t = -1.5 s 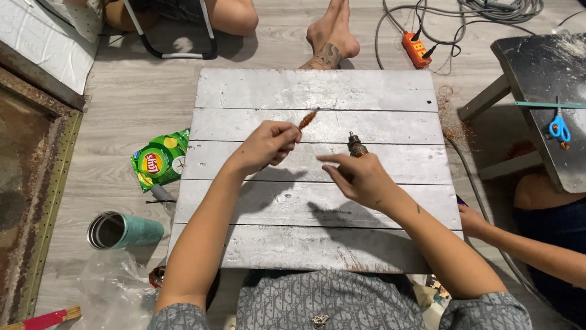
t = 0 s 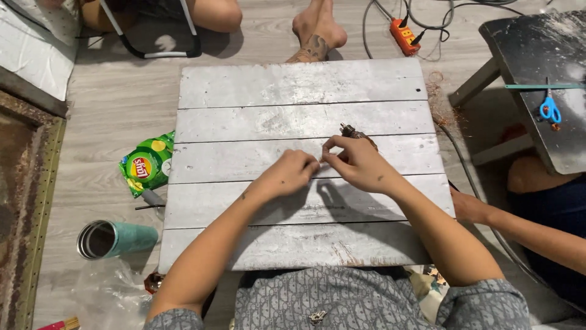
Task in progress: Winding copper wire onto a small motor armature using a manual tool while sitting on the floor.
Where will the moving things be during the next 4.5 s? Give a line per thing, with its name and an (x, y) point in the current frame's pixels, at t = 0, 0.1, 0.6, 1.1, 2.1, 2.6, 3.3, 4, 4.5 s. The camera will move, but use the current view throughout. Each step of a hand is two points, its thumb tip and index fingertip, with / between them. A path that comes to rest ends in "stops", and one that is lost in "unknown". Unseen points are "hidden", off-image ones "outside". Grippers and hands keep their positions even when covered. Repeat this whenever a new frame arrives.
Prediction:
thin rod wound with copper wire: (320, 163) (312, 149) (317, 177) (311, 146) (324, 180) (295, 123) (260, 105) stops
small motor armature: (363, 140) (363, 140) (363, 140) (363, 140) (363, 140) (363, 140) (343, 157) (347, 161) (347, 161)
left hand: (315, 165)/(315, 177) (309, 152)/(313, 162) (311, 178)/(309, 190) (302, 154)/(307, 165) (318, 182)/(307, 197) (292, 133)/(290, 150) (258, 107)/(264, 134) stops
right hand: (328, 153)/(324, 155) (323, 153)/(318, 155) (322, 148)/(318, 145) (318, 154)/(308, 155) (319, 164)/(318, 163) (315, 158)/(305, 140) (338, 136)/(324, 119) (330, 144)/(323, 141) (332, 143)/(326, 141)

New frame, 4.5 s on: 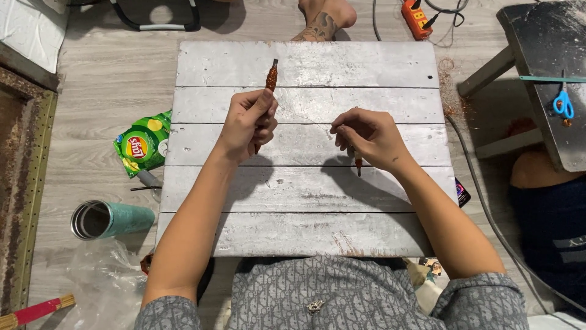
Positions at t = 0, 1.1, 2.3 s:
thin rod wound with copper wire: (270, 85) (271, 87) (249, 72)
left hand: (267, 86)/(269, 116) (267, 87)/(268, 118) (247, 71)/(252, 101)
right hand: (340, 129)/(334, 127) (339, 131)/(332, 135) (330, 139)/(332, 146)

